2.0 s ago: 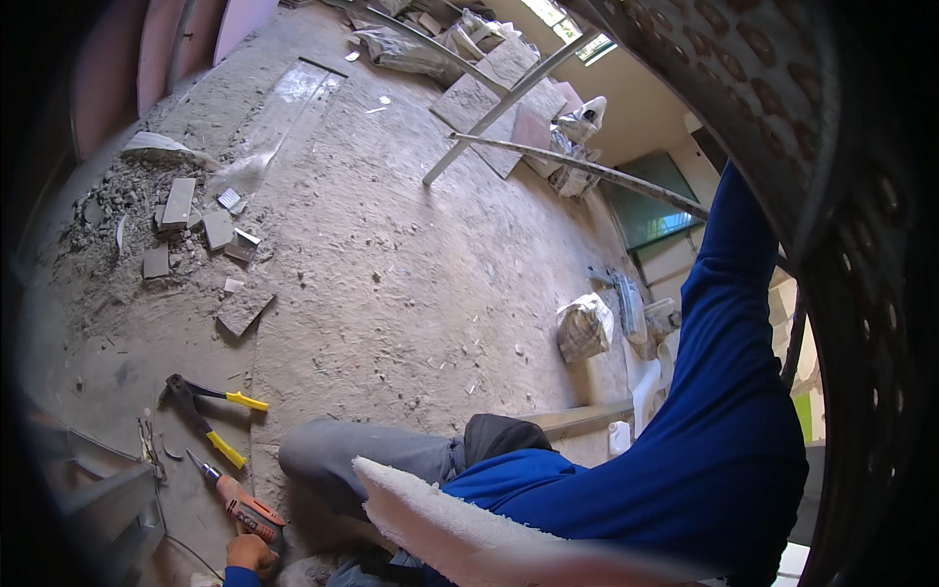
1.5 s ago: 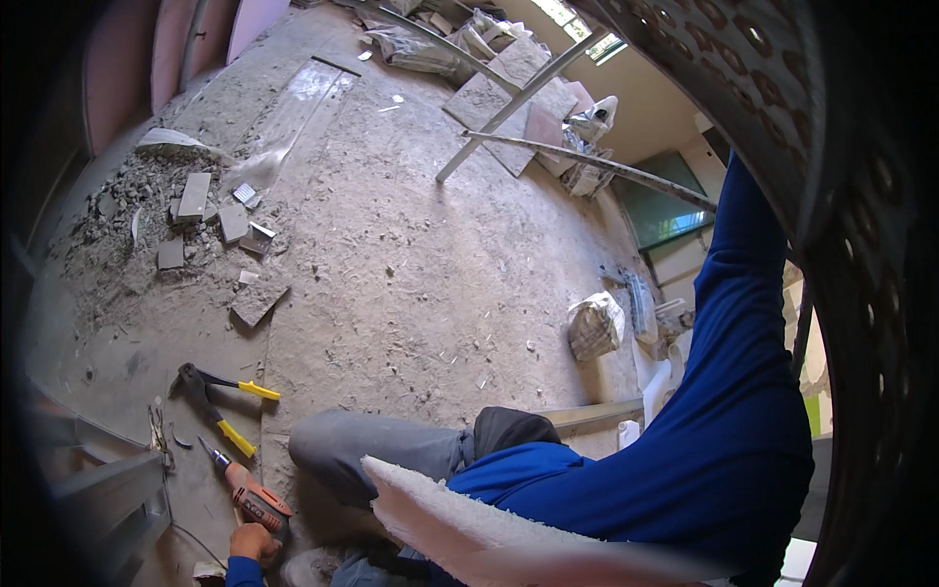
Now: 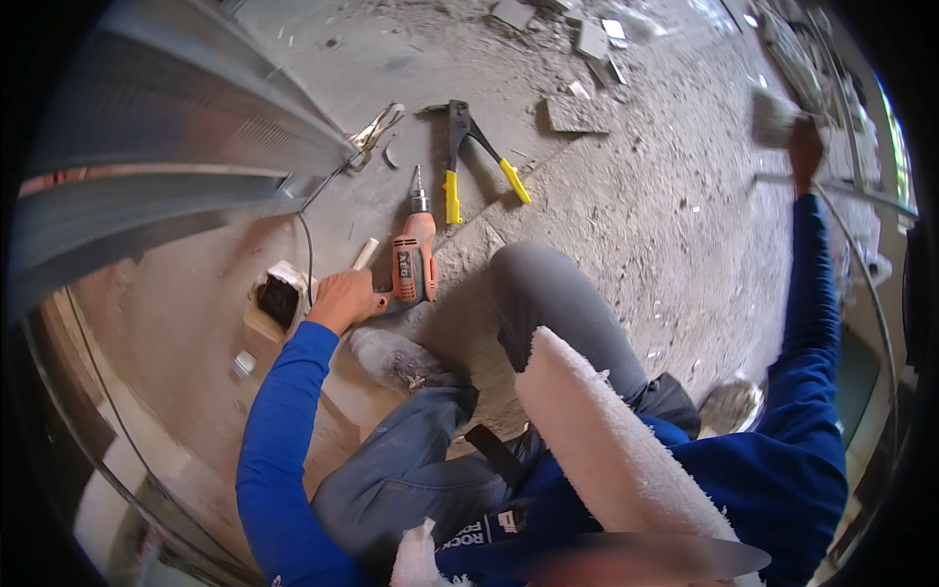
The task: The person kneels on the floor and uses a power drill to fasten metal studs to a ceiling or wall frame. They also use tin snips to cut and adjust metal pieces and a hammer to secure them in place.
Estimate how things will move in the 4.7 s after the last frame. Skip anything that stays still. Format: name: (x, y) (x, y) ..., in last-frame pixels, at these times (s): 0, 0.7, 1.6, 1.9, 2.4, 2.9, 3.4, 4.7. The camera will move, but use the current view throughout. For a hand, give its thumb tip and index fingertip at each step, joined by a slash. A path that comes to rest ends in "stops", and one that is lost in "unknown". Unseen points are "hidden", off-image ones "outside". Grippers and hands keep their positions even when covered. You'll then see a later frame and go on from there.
yellow-handled rivet gun: (467, 150) (468, 140) (425, 217) (407, 292) (441, 309) (429, 300) (416, 302) (335, 235)
clear plastic bag of rivets: (772, 117) (515, 115) (519, 114) (518, 115) (517, 112) (527, 107) stops
left hand: (378, 297)/(361, 290) (457, 167)/(451, 157) (409, 243)/(384, 226) (405, 324)/(382, 305) (437, 331)/(413, 314) (429, 320)/(407, 304) (425, 314)/(399, 306) (309, 244)/(297, 235)
right hand: (793, 113)/(798, 111) (545, 121)/(536, 89) (557, 106)/(557, 103) (551, 91)/(548, 92) (546, 105)/(548, 103) (518, 191)/(502, 191) (447, 230)/(454, 237) (349, 203)/(354, 220)

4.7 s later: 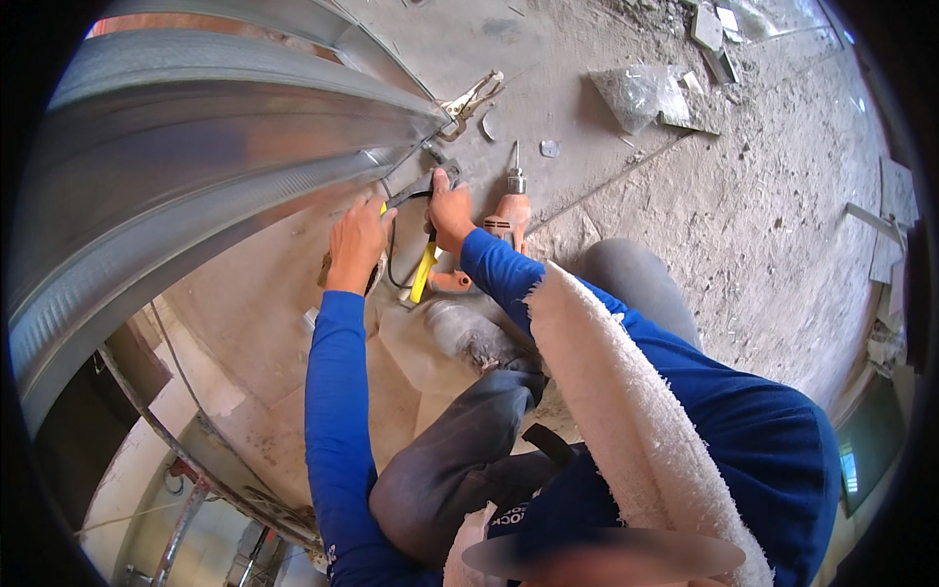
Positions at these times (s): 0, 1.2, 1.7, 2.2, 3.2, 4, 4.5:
yellow-handled rivet gun: (421, 205) (417, 196) (414, 196) (408, 197) (400, 195) (399, 189) (423, 193)
left hand: (392, 213)/(379, 202) (391, 156)/(385, 142) (397, 208)/(374, 173) (375, 203)/(349, 209) (369, 200)/(338, 217) (371, 236)/(344, 215) (374, 205)/(343, 223)
right hand: (437, 170)/(441, 187) (427, 165)/(427, 188) (429, 158)/(425, 182) (417, 177)/(404, 192) (400, 168)/(389, 186) (430, 150)/(405, 165) (421, 206)/(427, 213)

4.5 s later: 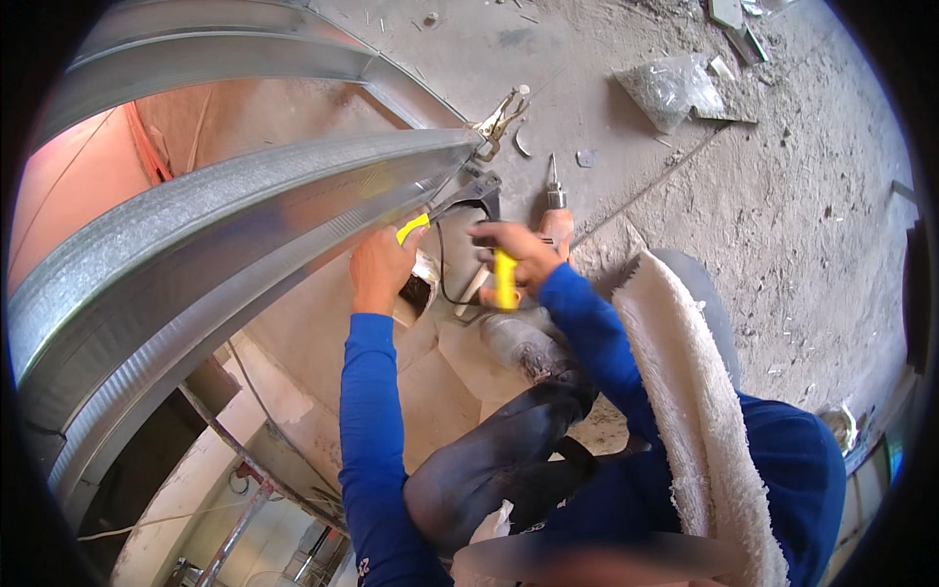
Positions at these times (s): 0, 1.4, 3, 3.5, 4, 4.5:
orange power drill: (553, 235) (553, 235) (553, 235) (553, 235) (565, 258) (575, 229)
yellow-handled rivet gun: (469, 211) (623, 203) (628, 75) stops
metal locking C-clamp: (502, 119) (502, 119) (493, 93) (472, 34) (519, 38) (519, 38)
left hand: (421, 230)/(394, 249) (610, 310)/(590, 309) (543, 308)/(526, 283) (532, 307)/(518, 276) (553, 322)/(536, 289) (482, 135)/(475, 130)
right hand: (466, 227)/(473, 233) (648, 299)/(650, 295) (528, 90)/(526, 86) (493, 41)/(494, 44) (600, 245)/(604, 251) (574, 264)/(549, 237)

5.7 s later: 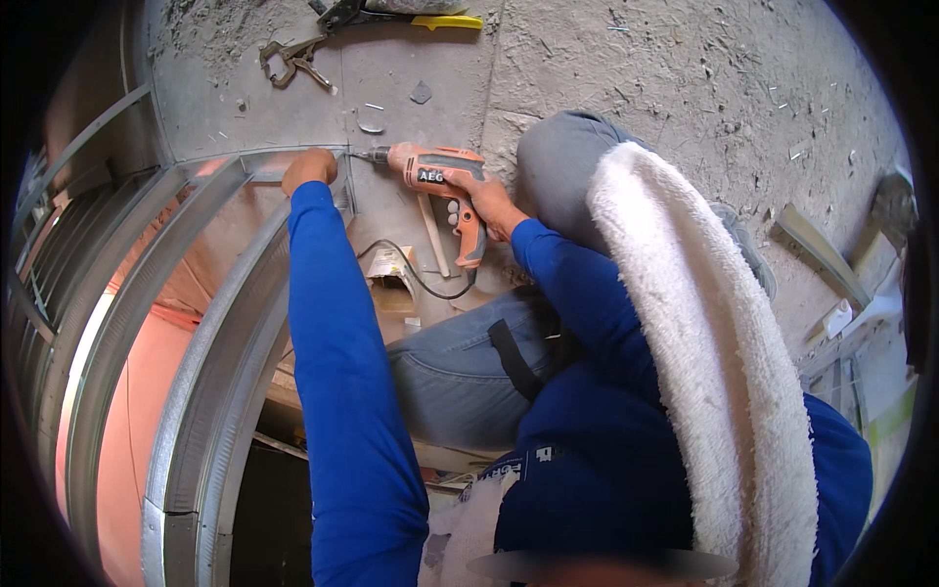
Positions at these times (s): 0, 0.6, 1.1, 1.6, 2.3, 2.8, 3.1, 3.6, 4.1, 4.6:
orange power drill: (440, 173) (439, 172) (436, 171) (417, 166) (427, 158) (447, 166) (474, 150) (474, 133) stops
yellow-handled rivet gun: (379, 16) (379, 16) (379, 16) (379, 16) (379, 16) (379, 16) (379, 16) (379, 16) (352, 3) (402, 133)
left hand: (319, 170)/(318, 165) (320, 167)/(318, 163) (321, 166)/(320, 163) (324, 165)/(322, 162) (327, 164)/(325, 163) (334, 152)/(332, 150) (417, 124)/(396, 128) (498, 139)/(447, 122) (392, 102)/(380, 99) (351, 136)/(399, 139)
right hand: (448, 175)/(452, 178) (447, 174)/(451, 188) (437, 172)/(440, 178) (422, 168)/(426, 177) (434, 156)/(437, 175) (454, 172)/(455, 168) (484, 164)/(490, 162) outside outside (467, 120)/(447, 130)

